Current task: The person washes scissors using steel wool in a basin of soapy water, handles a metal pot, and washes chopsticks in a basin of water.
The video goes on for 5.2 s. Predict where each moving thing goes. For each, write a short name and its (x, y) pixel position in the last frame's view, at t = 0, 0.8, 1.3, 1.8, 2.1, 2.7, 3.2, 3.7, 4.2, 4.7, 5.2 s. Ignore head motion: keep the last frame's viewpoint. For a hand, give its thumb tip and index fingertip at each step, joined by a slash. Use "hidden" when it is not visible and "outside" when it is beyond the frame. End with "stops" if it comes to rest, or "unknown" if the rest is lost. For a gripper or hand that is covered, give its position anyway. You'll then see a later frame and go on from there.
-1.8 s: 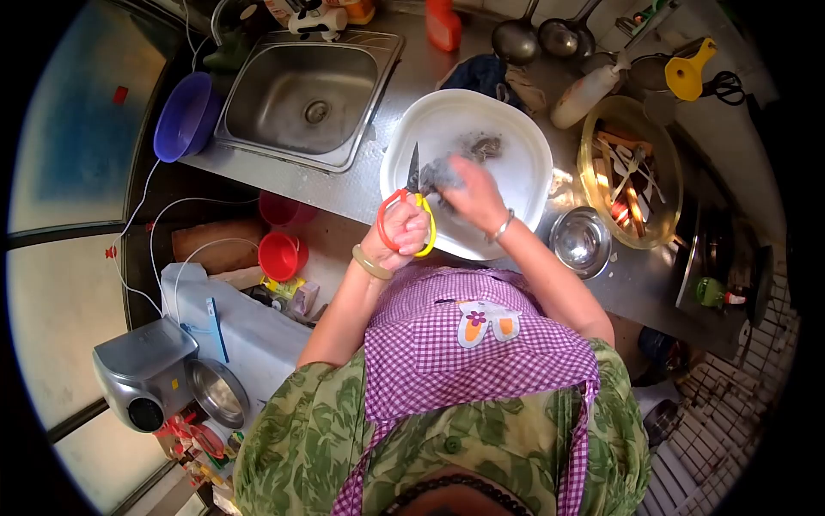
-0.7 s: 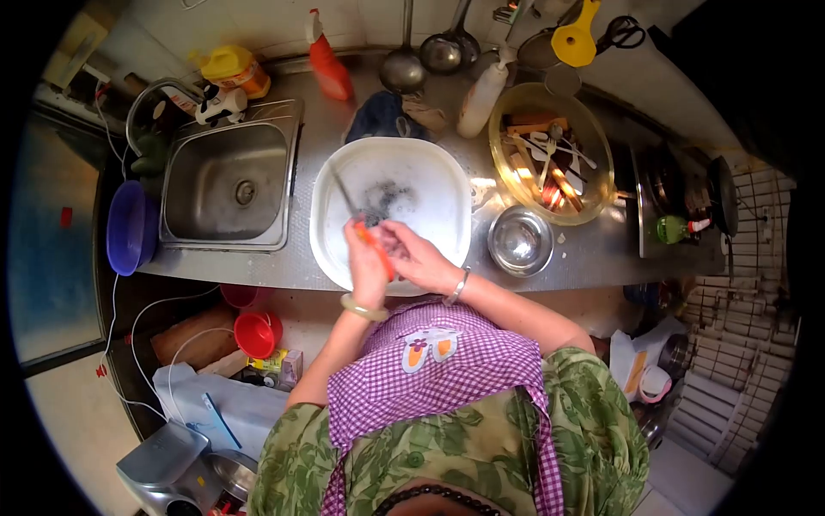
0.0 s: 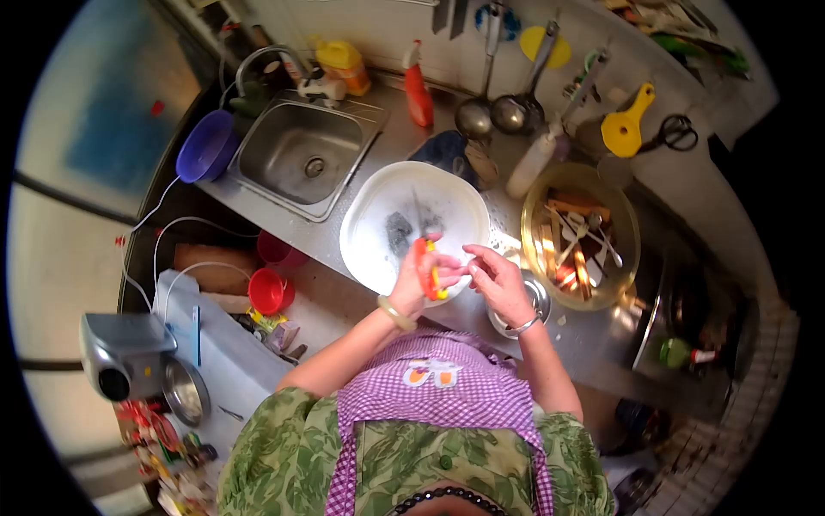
red and yellow scissors: (428, 254) (242, 147) (244, 121) (253, 115) (254, 115) (253, 109) (237, 102) (258, 118) (251, 119) (260, 122) (255, 114)
left hand: (438, 253)/(439, 236) (241, 142)/(246, 138) (243, 118)/(247, 112) (252, 112)/(256, 106) (250, 109)/(255, 105) (250, 104)/(257, 104) (242, 101)/(239, 107) (252, 104)/(261, 108) (243, 108)/(260, 108) (252, 110)/(259, 110) (242, 105)/(248, 109)
right hand: (472, 273)/(470, 251) (309, 110)/(312, 108) (324, 76)/(324, 76) (277, 110)/(279, 107) (257, 118)/(263, 113) (249, 103)/(247, 108) (248, 93)/(240, 102) (260, 95)/(249, 111) (242, 105)/(246, 111) (261, 105)/(261, 110) (263, 103)/(265, 109)

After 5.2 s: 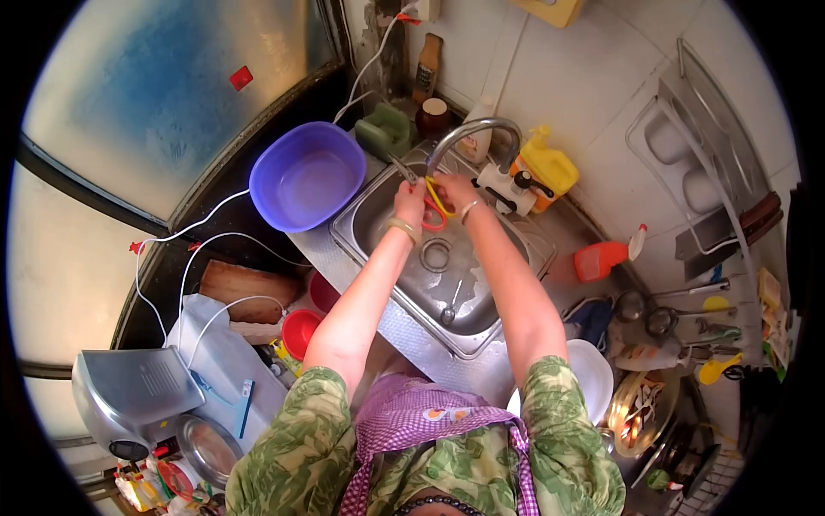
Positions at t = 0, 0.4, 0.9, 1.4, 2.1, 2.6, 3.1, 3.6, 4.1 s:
red and yellow scissors: (427, 191) (406, 170) (406, 164) (425, 174) (450, 220) (449, 215) (427, 224) (425, 247) (450, 252)
left hand: (420, 174)/(424, 183) (403, 160)/(402, 168) (413, 158)/(407, 165) (423, 166)/(426, 164) (432, 186)/(445, 191) (407, 188)/(422, 190) (420, 212)/(429, 211) (420, 238)/(423, 238) (442, 249)/(451, 248)
right hand: (436, 175)/(437, 186) (437, 157)/(428, 162) (440, 152)/(430, 161) (451, 162)/(438, 166) (477, 215)/(466, 217) (477, 210)/(467, 215) (468, 198)/(469, 197) (524, 195)/(533, 194) (486, 251)/(476, 248)

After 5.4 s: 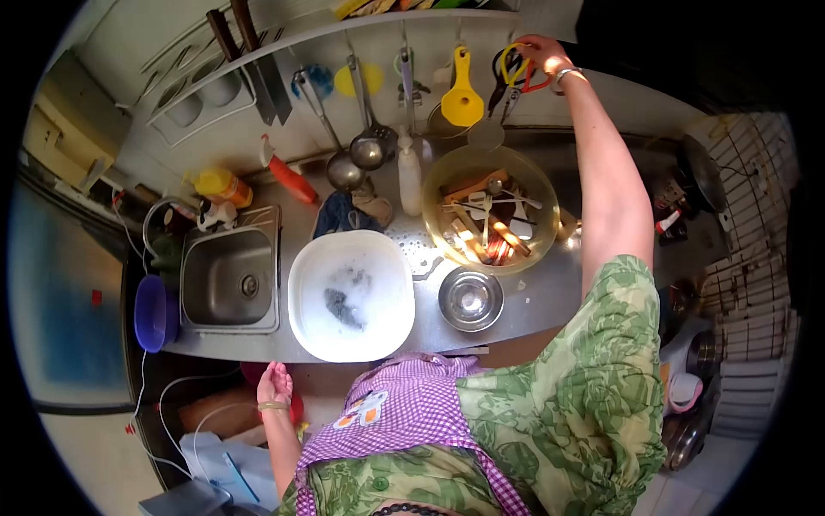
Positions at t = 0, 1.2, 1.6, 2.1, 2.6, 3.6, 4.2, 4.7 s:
purple plastic basin: (155, 313) (155, 313) (155, 313) (155, 313) (155, 313) (153, 316) (169, 371) (217, 401)
left hand: (269, 366)/(273, 361) (318, 352)/(326, 354) (338, 347)/(342, 349) (291, 430)/(298, 429) (296, 475)/(298, 472) (258, 461)/(265, 459) (247, 470)/(256, 465) (229, 459)/(239, 444)
right hand: (516, 46)/(516, 41) (406, 290)/(401, 261) (418, 270)/(406, 242) (356, 318)/(355, 305) (273, 411)/(271, 404) (167, 312)/(173, 314) (192, 355)/(195, 354) (254, 384)/(257, 386)

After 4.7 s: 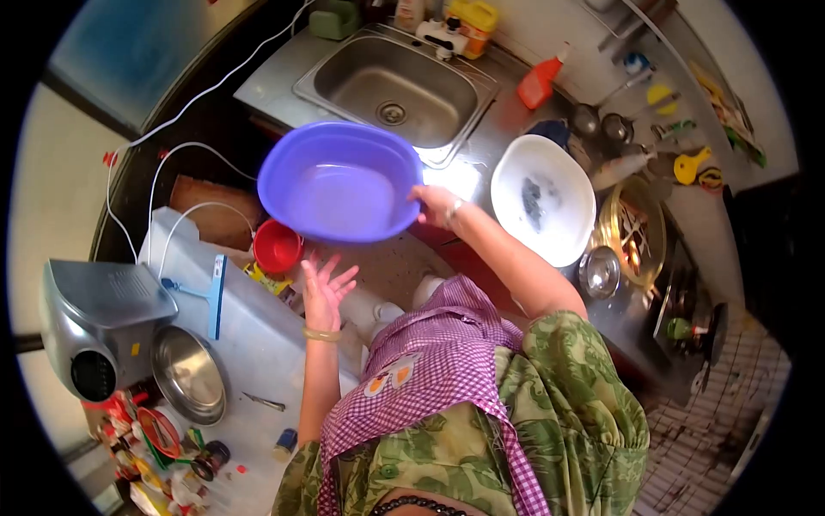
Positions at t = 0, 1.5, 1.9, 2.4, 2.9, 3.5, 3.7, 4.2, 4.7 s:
white plastic basin: (543, 200) (543, 200) (543, 200) hidden hidden hidden (507, 149) (508, 139) (508, 139)
purple plastic basin: (340, 182) (494, 129) (468, 125) (478, 141) (470, 141) (462, 113) (457, 110) (454, 131) (510, 185)
small steel bowl: (599, 272) (588, 278) (624, 310) (636, 310) stops
left hand: (309, 263)/(321, 252) (496, 189)/(494, 189) (475, 185)/(475, 185) (497, 200)/(496, 200) (499, 206)/(500, 204) (486, 173)/(487, 171) (478, 169)/(476, 170) (460, 199)/(454, 192) (513, 263)/(507, 256)
right hand: (406, 197)/(403, 201) (599, 299)/(601, 293) (622, 326)/(622, 329) (634, 257)/(625, 257) (601, 255)/(591, 257) (540, 209)/(538, 203) (528, 192)/(526, 185) (600, 226)/(584, 230) (627, 260)/(624, 257)

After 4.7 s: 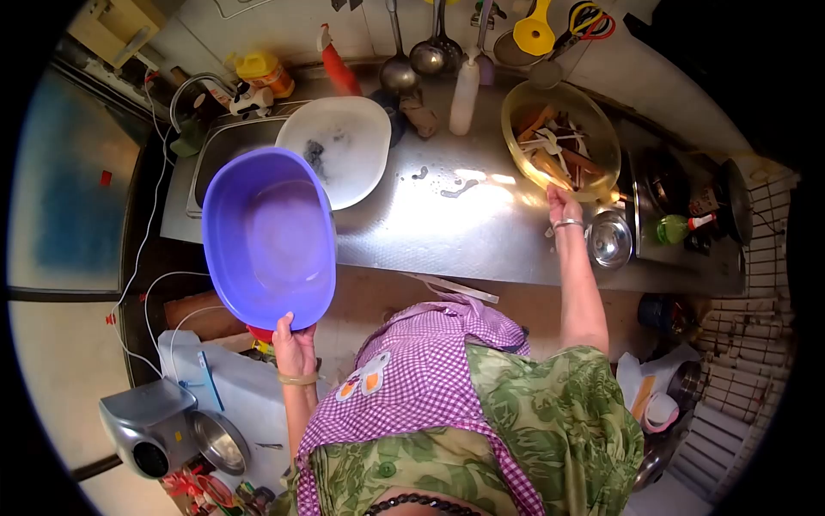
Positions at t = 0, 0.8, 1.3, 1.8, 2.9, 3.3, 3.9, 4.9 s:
purple plastic basin: (268, 239) (314, 342) (383, 293) (449, 220) (460, 211) stops
large steel basin: (220, 442) (220, 442) (220, 442) (220, 442) (220, 442) (220, 441) (219, 444) (308, 345)
left hand: (287, 313)/(290, 304) (360, 396)/(360, 385) (405, 359)/(408, 353) (454, 299)/(464, 299) (249, 492)/(256, 490) (230, 469)/(235, 475) (230, 474)/(231, 479) (268, 384)/(262, 391)
right hand: (558, 188)/(554, 185) (423, 180)/(421, 181) (558, 290)/(563, 292) (569, 327)/(569, 318) (223, 415)/(223, 410) (200, 408)/(201, 400) (201, 408)/(204, 404) (353, 285)/(365, 285)

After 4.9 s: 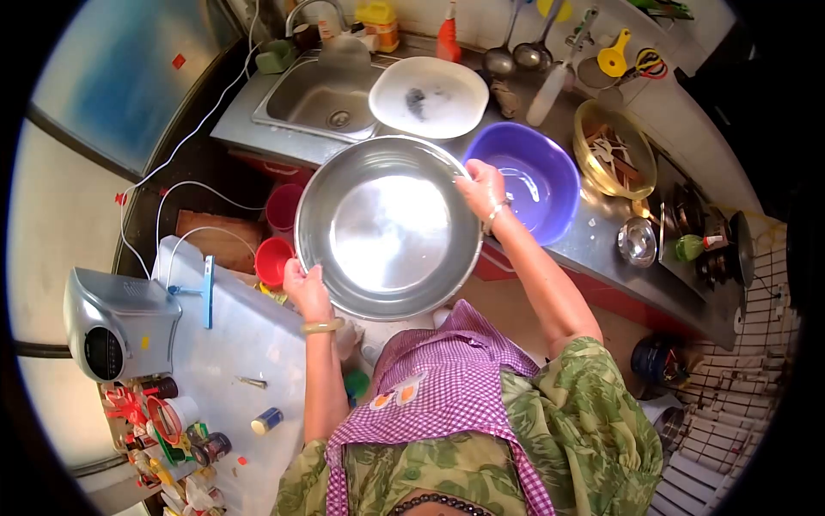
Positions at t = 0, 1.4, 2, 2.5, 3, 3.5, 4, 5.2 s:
large steel basin: (389, 228) (483, 191) (484, 189) (480, 187) (483, 182) (499, 169) (543, 157) (189, 378)
left hand: (318, 268)/(309, 271) (423, 198)/(419, 201) (428, 190)/(424, 192) (433, 176)/(426, 176) (451, 157)/(442, 159) (516, 105)/(500, 107) (594, 103)/(579, 96) (214, 405)/(218, 401)
right hand: (458, 179)/(468, 182) (530, 178)/(535, 181) (526, 180)/(536, 186) (518, 184)/(529, 190) (517, 184)/(518, 189) (511, 192)/(505, 196) (537, 181)/(531, 181) (292, 293)/(296, 296)

